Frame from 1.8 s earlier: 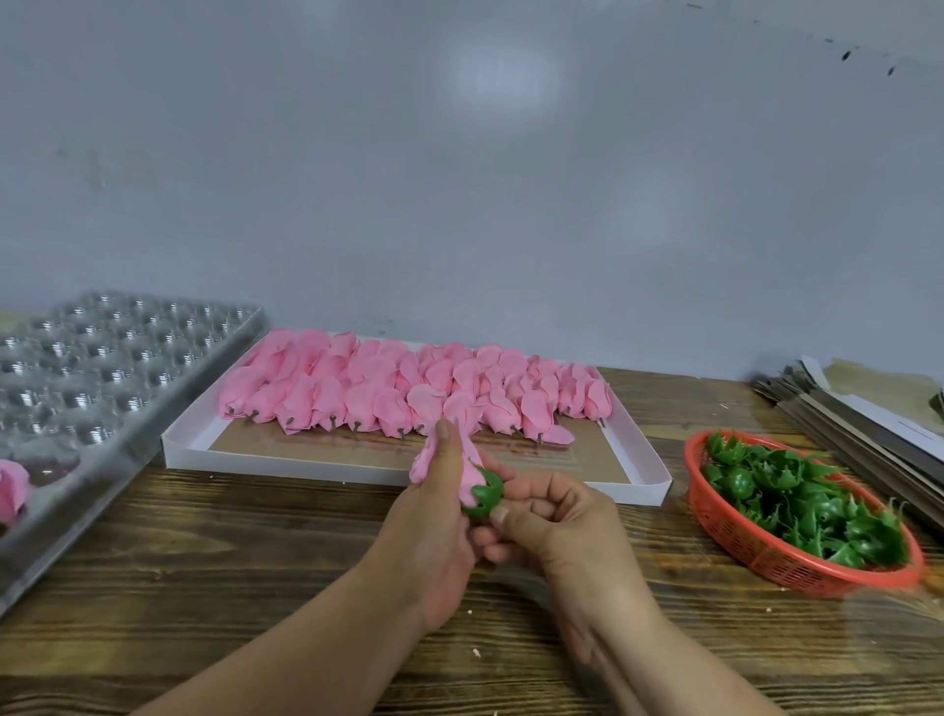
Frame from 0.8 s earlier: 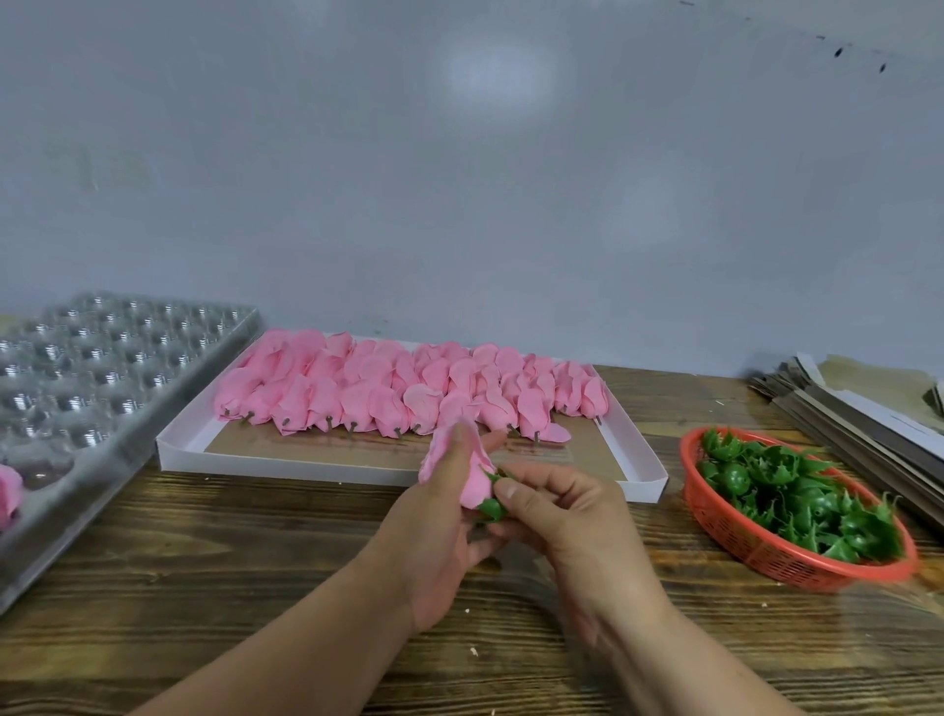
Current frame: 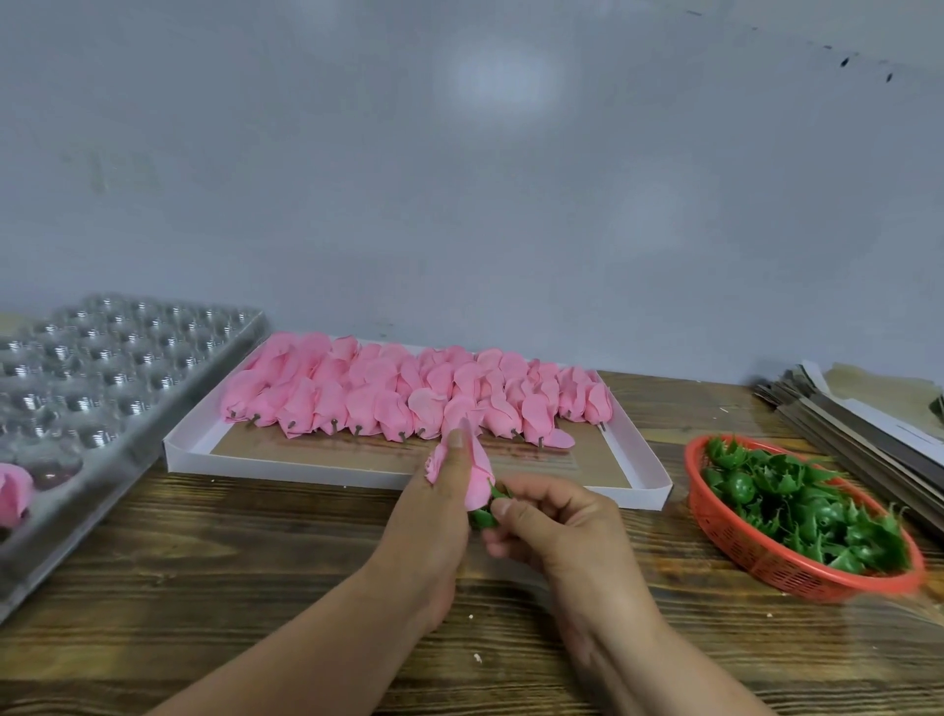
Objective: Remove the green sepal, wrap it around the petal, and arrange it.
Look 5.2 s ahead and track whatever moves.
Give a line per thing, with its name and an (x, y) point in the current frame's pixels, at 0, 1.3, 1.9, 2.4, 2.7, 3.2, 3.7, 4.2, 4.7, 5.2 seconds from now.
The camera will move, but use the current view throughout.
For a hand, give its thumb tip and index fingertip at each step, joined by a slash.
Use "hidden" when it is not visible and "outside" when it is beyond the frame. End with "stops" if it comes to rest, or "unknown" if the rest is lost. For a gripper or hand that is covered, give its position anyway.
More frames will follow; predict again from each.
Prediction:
pink rose with green sepal: (466, 472) (470, 465) (490, 469) (471, 470) (469, 464) (476, 460) (498, 464) (508, 477) (502, 468) (481, 452)
left hand: (463, 427)/(492, 432) (472, 427)/(483, 431) (495, 448)/(491, 452) (473, 441)/(478, 444) (469, 434)/(477, 437) (478, 429)/(484, 440) (504, 446)/(500, 440) (518, 457)/(505, 453) (503, 457)/(496, 452) (479, 425)/(497, 421)
right hand: (485, 510)/(479, 498) (490, 509)/(483, 480) (487, 509)/(474, 484) (483, 517)/(463, 470) (486, 516)/(477, 479) (492, 507)/(495, 465) (489, 507)/(476, 459) (493, 515)/(481, 504) (497, 500)/(467, 475) (488, 501)/(487, 471)

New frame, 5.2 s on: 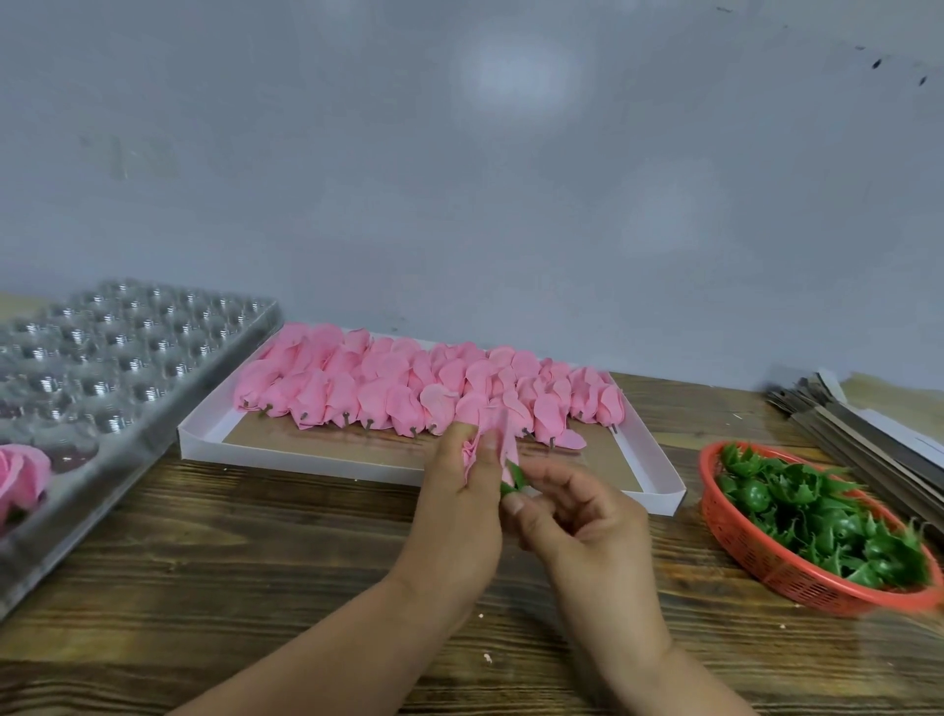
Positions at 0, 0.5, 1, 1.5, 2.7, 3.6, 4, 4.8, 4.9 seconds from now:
pink rose with green sepal: (497, 450) (500, 474) (521, 456) (503, 452) (523, 482) (512, 476) (504, 474) (511, 480) (511, 480)
left hand: (495, 423)/(513, 420) (485, 434)/(519, 436) (570, 490)/(585, 483) (544, 453)/(574, 467) (555, 518)/(562, 538) (565, 529)/(569, 508) (533, 548)/(574, 514) (522, 551)/(537, 480) (523, 550)/(544, 476)
right hand: (502, 500)/(504, 470) (502, 512)/(507, 469) (527, 485)/(528, 471) (517, 483)/(506, 499) (528, 506)/(546, 520) (513, 515)/(524, 504) (528, 524)/(517, 513) (504, 508)/(510, 518) (512, 501)/(515, 521)

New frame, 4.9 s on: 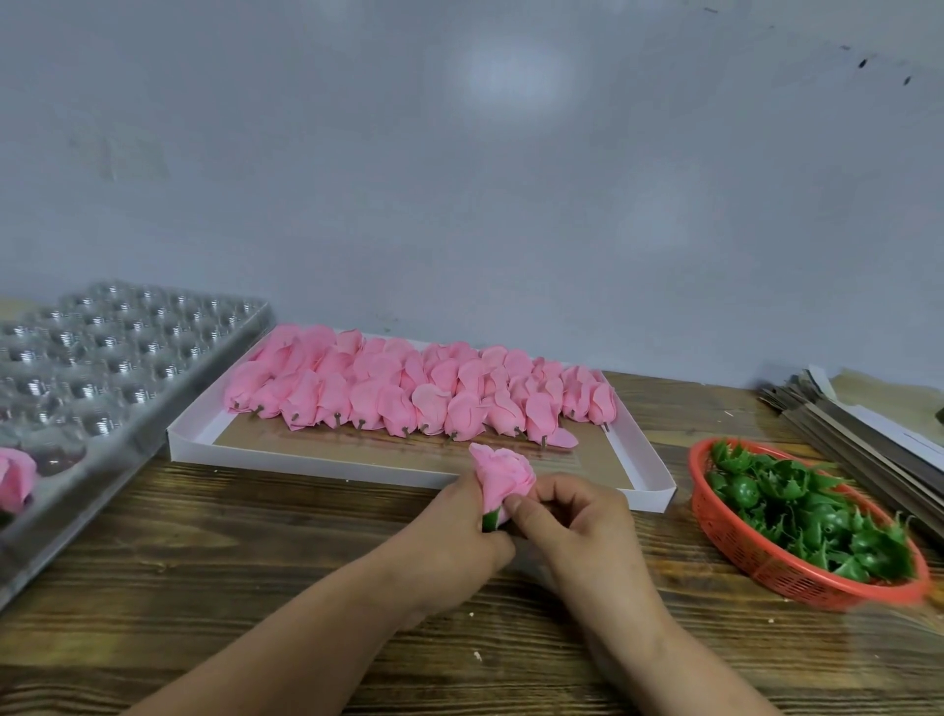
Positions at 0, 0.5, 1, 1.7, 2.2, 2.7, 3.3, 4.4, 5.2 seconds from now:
pink rose with green sepal: (501, 478) (508, 472) (516, 480) (503, 482) (508, 481) (512, 525) (504, 500) (512, 498) (511, 494)
left hand: (514, 548)/(534, 475) (526, 515)/(547, 502) (516, 526)/(530, 503) (515, 519)/(524, 497) (519, 521)/(535, 496) (543, 592)/(545, 571) (548, 546)/(566, 522) (553, 529)/(542, 497) (544, 510)/(546, 486)
right hand: (502, 499)/(505, 519) (503, 499)/(514, 501) (505, 509)/(513, 501) (534, 506)/(545, 493) (483, 520)/(521, 443) (502, 551)/(491, 529) (537, 523)/(519, 480) (545, 493)/(546, 509) (505, 508)/(488, 508)

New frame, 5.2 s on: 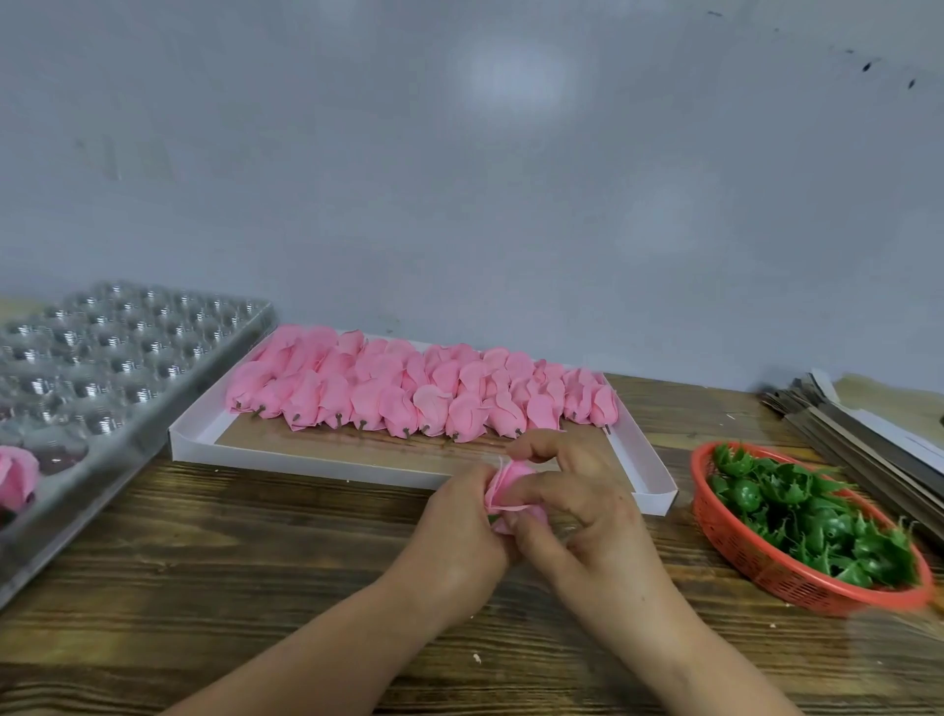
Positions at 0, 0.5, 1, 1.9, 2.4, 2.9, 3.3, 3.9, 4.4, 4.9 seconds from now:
pink rose with green sepal: (512, 496) (511, 494) (504, 487) (506, 490) (517, 502) (537, 538) (492, 478) (470, 464) stops
left hand: (545, 512)/(546, 488) (554, 526)/(556, 513) (529, 532)/(551, 493) (556, 538)/(561, 525) (561, 534)/(561, 501) (580, 562)/(580, 539) (543, 493)/(545, 507) (520, 452)/(535, 454) (556, 492)/(556, 492) (523, 441)/(539, 475)
right hand: (505, 510)/(488, 510) (547, 476)/(532, 460) (503, 531)/(508, 483) (512, 514)/(532, 475) (538, 483)/(540, 478) (527, 495)/(529, 508) (537, 535)/(524, 527) (472, 516)/(462, 481) (482, 525)/(478, 531) (459, 538)/(471, 493)

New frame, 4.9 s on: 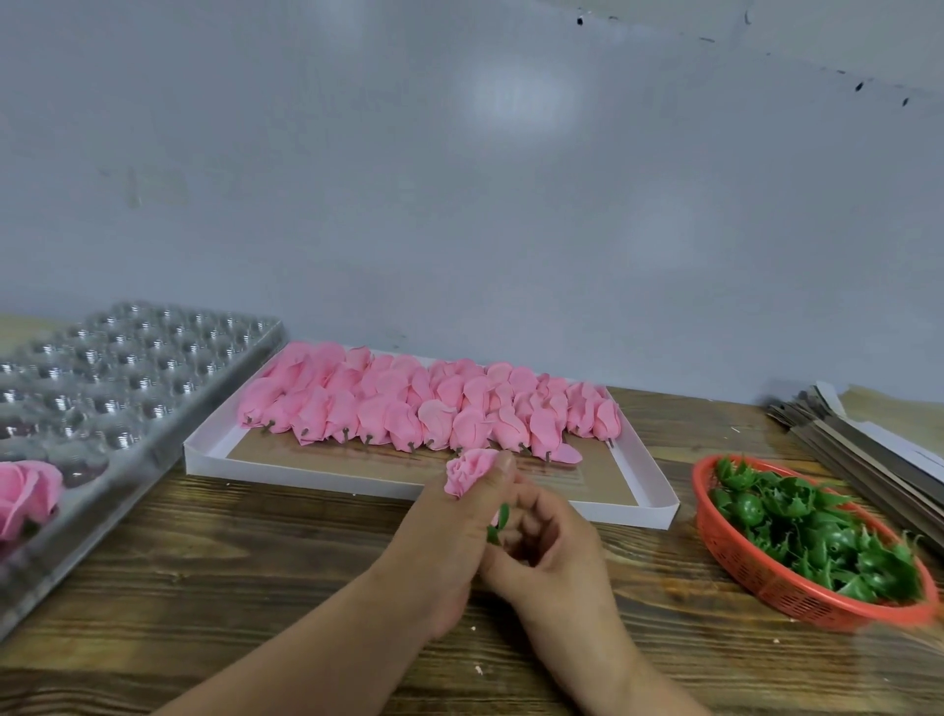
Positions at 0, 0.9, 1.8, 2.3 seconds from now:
pink rose with green sepal: (474, 475) (485, 469) (505, 478) (493, 503)
left hand: (521, 454)/(537, 487) (558, 483)/(544, 493) (541, 482)/(514, 514) (499, 499)/(496, 522)
right hand: (460, 549)/(471, 506) (470, 536)/(462, 505) (485, 539)/(470, 529) (458, 553)/(446, 505)

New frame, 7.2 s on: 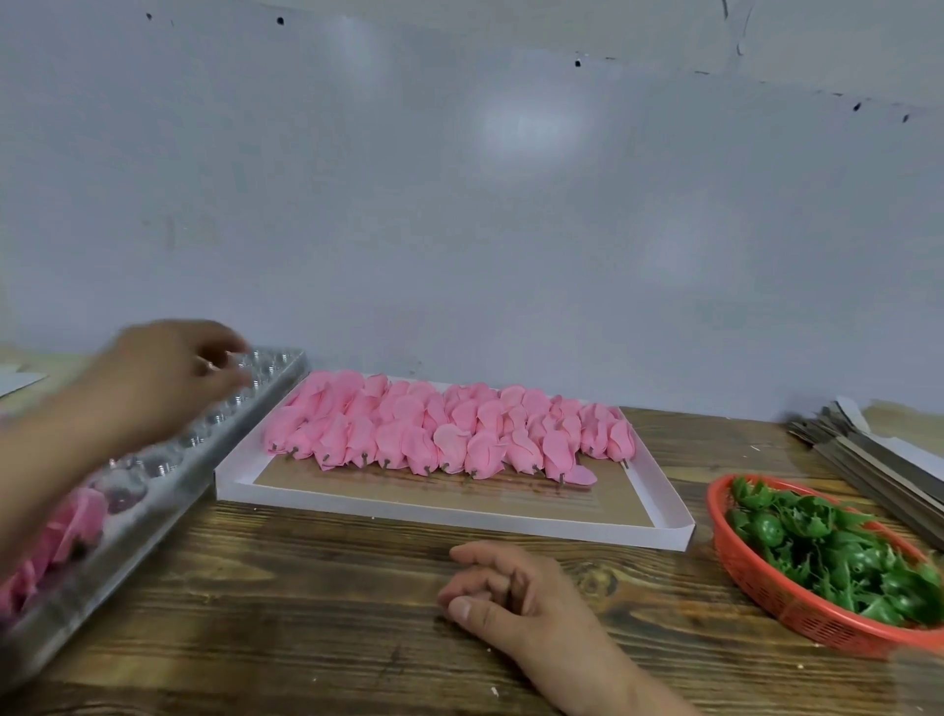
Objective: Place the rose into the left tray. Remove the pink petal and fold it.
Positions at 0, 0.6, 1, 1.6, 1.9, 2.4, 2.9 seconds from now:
pink petal cluster: (561, 456) (561, 456) (561, 456) (560, 454) (560, 452) (548, 463) (512, 510)
left hand: (250, 385)/(250, 369) (519, 503)/(510, 560) (531, 518)/(517, 565) (535, 519)/(519, 562) (536, 520)/(521, 562) (544, 525)/(553, 557) (541, 507)/(548, 494)
right hand: (449, 604)/(447, 554) (519, 589)/(501, 597) (612, 472)/(614, 491) (570, 466)/(575, 449) (573, 454)/(572, 434) (584, 490)/(583, 488) (529, 556)/(539, 566)

